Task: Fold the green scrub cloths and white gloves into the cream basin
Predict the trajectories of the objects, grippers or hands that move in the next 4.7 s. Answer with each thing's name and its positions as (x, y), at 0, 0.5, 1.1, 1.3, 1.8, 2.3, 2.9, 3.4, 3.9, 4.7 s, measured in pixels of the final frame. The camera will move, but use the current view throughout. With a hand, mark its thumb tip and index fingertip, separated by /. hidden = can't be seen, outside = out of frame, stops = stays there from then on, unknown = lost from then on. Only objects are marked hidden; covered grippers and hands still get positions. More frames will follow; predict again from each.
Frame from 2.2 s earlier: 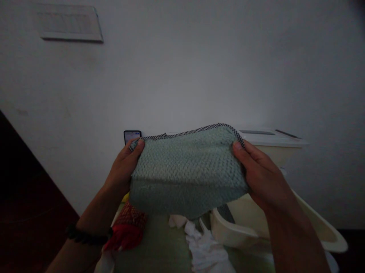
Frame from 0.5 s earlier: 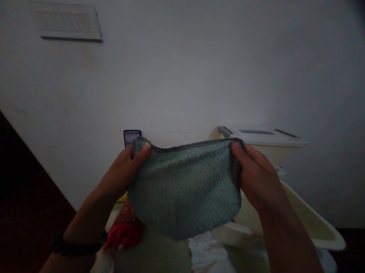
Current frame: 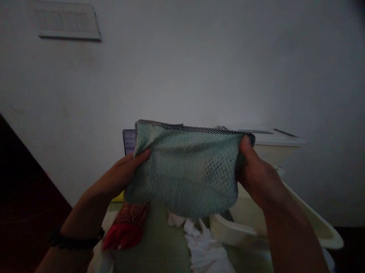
green scrub cloth with checkered trim: (187, 168) (176, 178) (184, 180) (184, 181) (190, 181) (189, 172) (181, 164) (174, 172) (174, 173) (156, 221)
left hand: (154, 152)/(156, 159) (148, 155)/(151, 154) (155, 153)/(156, 150) (151, 159)/(153, 152) (145, 167)/(138, 163) (139, 151)/(138, 149) (128, 140)/(121, 136) (130, 141)/(129, 138) (144, 145)/(136, 141) (179, 182)/(176, 180)
right hand: (239, 140)/(213, 159) (217, 160)/(213, 144) (231, 140)/(223, 134) (223, 154)/(219, 140) (225, 165)/(222, 146) (239, 168)/(225, 164) (240, 155)/(227, 143) (219, 162)/(213, 155) (225, 163)/(220, 152) (186, 192)/(181, 178)

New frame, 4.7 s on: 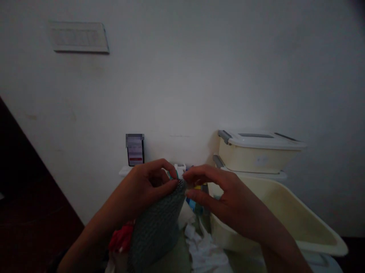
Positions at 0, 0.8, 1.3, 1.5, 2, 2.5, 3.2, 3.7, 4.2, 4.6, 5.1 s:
green scrub cloth with checkered trim: (157, 221) (179, 222) (183, 223) (180, 218) (176, 206) (179, 211) (179, 213) (168, 205) (153, 174) (153, 172) (153, 171)
left hand: (179, 184)/(176, 183) (167, 181)/(164, 179) (168, 189)/(163, 188) (165, 185)/(155, 185) (164, 175)/(156, 174) (163, 168)/(158, 171) (166, 170)/(159, 172) (158, 161)/(157, 160) (142, 152)/(141, 152) (145, 152)/(143, 157) (143, 152)/(143, 156)
right hand: (186, 194)/(182, 180) (208, 175)/(209, 178) (201, 175)/(214, 187) (202, 182)/(215, 186) (203, 181)/(199, 175) (204, 180)/(201, 177) (201, 176)/(211, 182) (183, 159)/(181, 159) (163, 145)/(168, 143) (166, 146)/(170, 145) (162, 148)/(168, 148)

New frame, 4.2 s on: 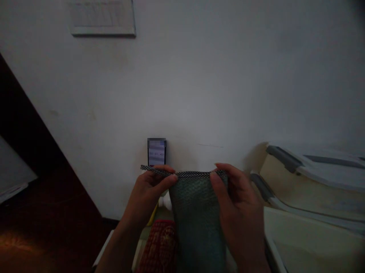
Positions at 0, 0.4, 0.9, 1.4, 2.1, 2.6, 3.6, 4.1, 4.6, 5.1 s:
green scrub cloth with checkered trim: (200, 221) (193, 208) (191, 205) (187, 200) (182, 198) (182, 199) (181, 197) (185, 202) (187, 204) (186, 206)
left hand: (178, 176)/(174, 173) (179, 174)/(175, 179) (177, 173)/(176, 177) (172, 170)/(171, 169) (165, 165)/(165, 164) (167, 167)/(167, 167) (165, 166)/(164, 166) (175, 174)/(164, 179) (173, 172)/(172, 172) (175, 173)/(173, 171)
right hand: (212, 174)/(214, 167) (209, 170)/(210, 164) (203, 171)/(203, 166) (203, 172)/(199, 172) (191, 176)/(192, 173) (199, 173)/(197, 174) (192, 176)/(191, 178) (199, 173)/(196, 172) (201, 172)/(199, 172) (203, 170)/(200, 172)

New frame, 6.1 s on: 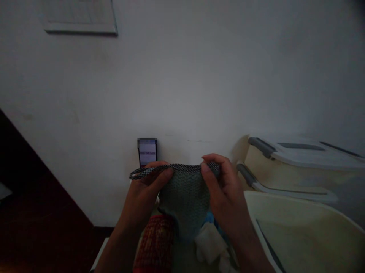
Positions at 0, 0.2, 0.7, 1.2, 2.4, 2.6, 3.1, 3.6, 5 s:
green scrub cloth with checkered trim: (186, 199) (189, 205) (197, 213) (219, 236) outside (249, 267) (249, 269) (240, 254) outside
left hand: (171, 170)/(169, 168) (178, 172)/(175, 170) (186, 177)/(185, 175) (209, 195)/(203, 190) (243, 227)/(244, 228) (232, 210)/(231, 210) (217, 204)/(210, 200) (212, 199)/(204, 194) (252, 267)/(241, 254)
right hand: (204, 165)/(202, 161) (202, 172)/(198, 170) (210, 181)/(205, 183) (239, 201)/(232, 200) (254, 235)/(245, 236) (270, 240)/(262, 224) (288, 220)/(277, 223) (284, 226)/(285, 225) (306, 206)/(294, 204)

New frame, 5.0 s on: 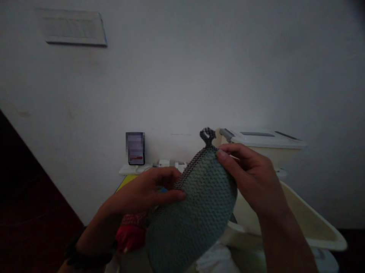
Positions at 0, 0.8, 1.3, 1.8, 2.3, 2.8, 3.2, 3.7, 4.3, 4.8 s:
green scrub cloth with checkered trim: (193, 209) (208, 190) (208, 185) (209, 183) (207, 179) (207, 178) (206, 180) (203, 189) (189, 194) (183, 204)
left hand: (186, 196)/(184, 193) (176, 194)/(178, 181) (179, 195)/(180, 183) (178, 189)/(180, 179) (177, 185)/(174, 178) (176, 182)/(172, 181) (171, 186)/(165, 184) (159, 209)/(170, 194) (181, 167)/(176, 167) (170, 151)/(165, 151)
right hand: (215, 153)/(213, 155) (240, 141)/(239, 144) (239, 140)/(238, 143) (239, 141)/(237, 143) (238, 141)/(236, 142) (238, 141)/(235, 143) (238, 141)/(236, 142) (228, 145)/(225, 147) (203, 173)/(202, 163) (218, 146)/(205, 154)

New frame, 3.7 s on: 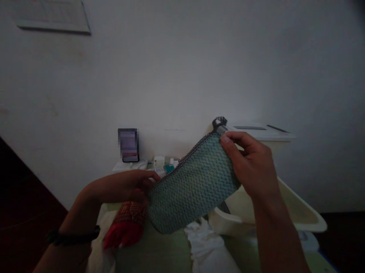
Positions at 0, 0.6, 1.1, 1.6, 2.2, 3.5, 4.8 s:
green scrub cloth with checkered trim: (195, 184) (180, 190) (174, 200) (189, 171) (188, 177) (193, 184) (182, 173)
left hand: (152, 205)/(164, 190) (172, 164)/(168, 163) (161, 147)/(156, 148) (175, 165)/(164, 139) (172, 161)/(166, 140) (172, 158)/(158, 136) (166, 164)/(165, 162)
right hand: (218, 140)/(216, 142) (194, 169)/(194, 159) (208, 141)/(196, 149) (201, 146)/(195, 144) (201, 152)/(208, 133) (205, 146)/(206, 143) (216, 157)/(207, 143)

